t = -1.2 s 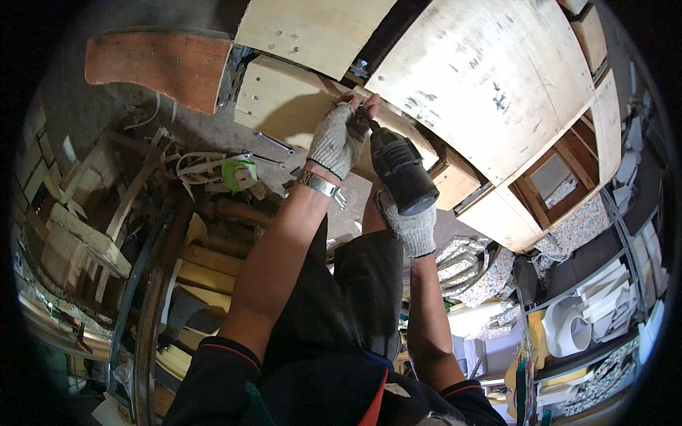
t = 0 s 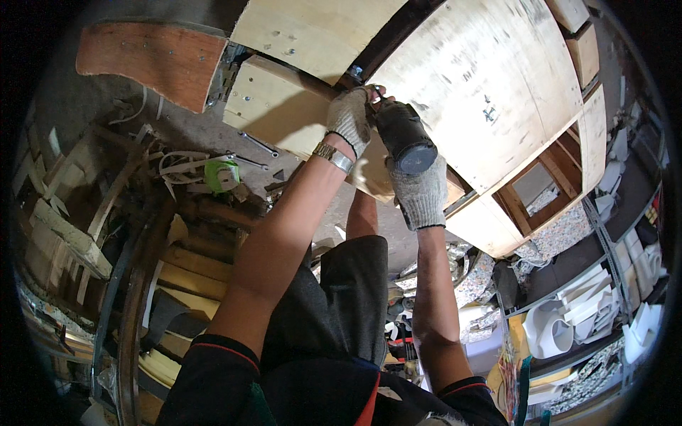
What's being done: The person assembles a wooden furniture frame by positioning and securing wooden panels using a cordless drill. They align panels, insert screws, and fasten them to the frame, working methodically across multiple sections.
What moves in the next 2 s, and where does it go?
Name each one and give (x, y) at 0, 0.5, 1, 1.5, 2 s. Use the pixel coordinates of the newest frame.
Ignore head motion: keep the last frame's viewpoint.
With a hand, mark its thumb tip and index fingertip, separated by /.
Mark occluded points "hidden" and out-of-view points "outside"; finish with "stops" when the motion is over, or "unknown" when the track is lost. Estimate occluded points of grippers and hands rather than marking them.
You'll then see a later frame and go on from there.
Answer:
black cordless drill: (403, 135) (394, 122) stops
left hand: (369, 88)/(373, 88) (407, 116)/(377, 100) (435, 139)/(388, 101) (436, 134)/(389, 103) (430, 131)/(386, 108)
right hand: (387, 157)/(402, 148) (390, 152)/(404, 147) (422, 129)/(405, 159) (416, 126)/(415, 157) (402, 133)/(412, 149)

